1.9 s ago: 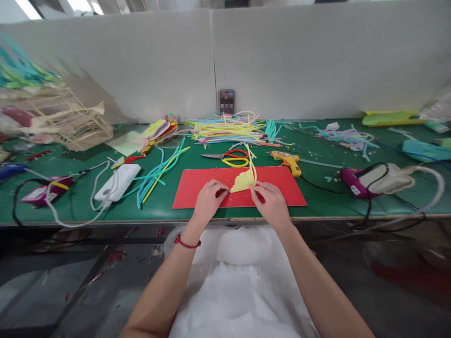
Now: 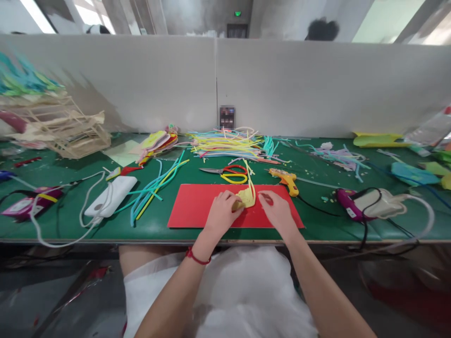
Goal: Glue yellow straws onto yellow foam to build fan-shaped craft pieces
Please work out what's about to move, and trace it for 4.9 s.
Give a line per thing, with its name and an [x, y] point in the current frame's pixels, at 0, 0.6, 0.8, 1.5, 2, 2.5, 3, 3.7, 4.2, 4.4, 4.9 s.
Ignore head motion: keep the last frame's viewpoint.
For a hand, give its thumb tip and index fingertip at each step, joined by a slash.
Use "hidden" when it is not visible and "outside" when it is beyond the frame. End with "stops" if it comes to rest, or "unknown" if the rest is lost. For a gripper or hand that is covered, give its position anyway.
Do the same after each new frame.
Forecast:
yellow foam fan piece with straws: [247, 196] [247, 199] [247, 199] [244, 192] [245, 185] [245, 183] [235, 185] [233, 184] [230, 182] stops
left hand: [241, 208]/[241, 203] [242, 210]/[243, 195] [241, 210]/[242, 194] [222, 187]/[219, 180] [232, 194]/[234, 207] [240, 192]/[242, 192] [236, 189]/[234, 187] [236, 189]/[233, 187] [232, 187]/[229, 185] stops
right hand: [260, 195]/[258, 194] [252, 179]/[253, 185] [251, 177]/[253, 181] [257, 172]/[257, 175] [262, 171]/[262, 173] [262, 168]/[262, 171] [253, 175]/[252, 176] [251, 175]/[250, 175] [243, 182]/[241, 185] [246, 182]/[245, 182] [250, 177]/[246, 179]

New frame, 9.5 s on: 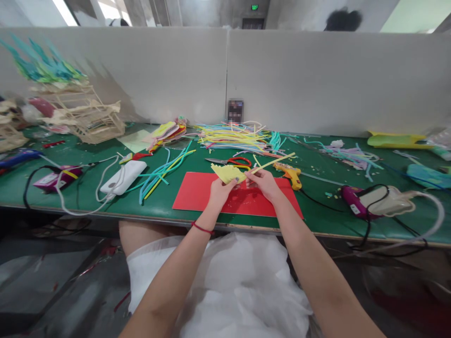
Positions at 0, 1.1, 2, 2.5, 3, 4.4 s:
left hand: [239, 179]/[236, 176] [241, 184]/[239, 176] [242, 184]/[238, 176] [243, 187]/[241, 179] [239, 178]/[241, 181] [242, 181]/[242, 183]

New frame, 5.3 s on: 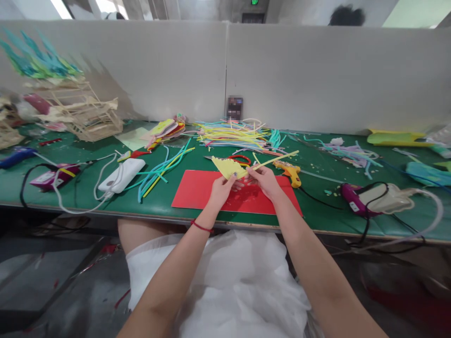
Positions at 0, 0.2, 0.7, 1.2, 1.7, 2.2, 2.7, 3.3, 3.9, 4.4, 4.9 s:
yellow-orange hot glue gun: [290, 170] [290, 170] [290, 170] [290, 170] [290, 170] [290, 170] [290, 170] [290, 170] [290, 170] [288, 169] [282, 165]
left hand: [238, 174]/[240, 180] [240, 175]/[241, 181] [240, 176]/[240, 180] [239, 174]/[241, 181] [241, 175]/[241, 182] [241, 175]/[241, 184] [242, 177]/[242, 184] [239, 178]/[238, 176] [236, 173]/[233, 179] [231, 169]/[231, 180] [230, 169]/[230, 179]
right hand: [247, 169]/[248, 171] [248, 168]/[249, 170] [248, 167]/[248, 169] [249, 166]/[250, 169] [251, 166]/[252, 168] [251, 165]/[250, 171] [249, 168]/[248, 171] [247, 171]/[245, 172] [245, 170]/[246, 175] [292, 169]/[296, 171] unknown

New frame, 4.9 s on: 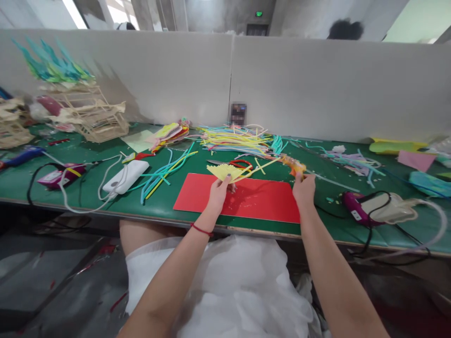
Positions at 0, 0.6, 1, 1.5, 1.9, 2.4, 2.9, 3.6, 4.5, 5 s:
yellow-orange hot glue gun: [284, 171] [276, 164] [271, 166] [265, 168] [260, 169] [260, 169] [260, 169] [261, 168] [264, 168] [266, 167]

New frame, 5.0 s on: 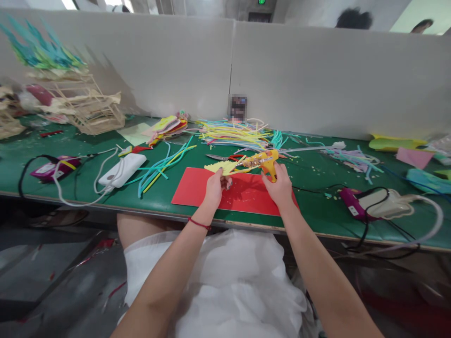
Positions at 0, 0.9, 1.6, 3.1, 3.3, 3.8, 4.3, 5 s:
yellow foam fan piece with straws: [225, 167] [224, 167] [224, 167] [227, 171] [223, 178] [219, 194] stops
yellow-orange hot glue gun: [265, 161] [268, 160] [271, 159] [280, 172] stops
left hand: [222, 168]/[228, 180] [223, 168]/[226, 180] [223, 169]/[228, 180] [227, 171]/[228, 184] [223, 176]/[221, 190] [207, 190]/[209, 191] [219, 201]/[219, 199] [218, 201]/[219, 199]
right hand: [263, 173]/[269, 161] [265, 172]/[271, 161] [267, 171]/[274, 160] [251, 183]/[249, 184] [251, 189]/[247, 191] [247, 197]/[244, 199] [243, 196]/[242, 195] [237, 197]/[233, 198]

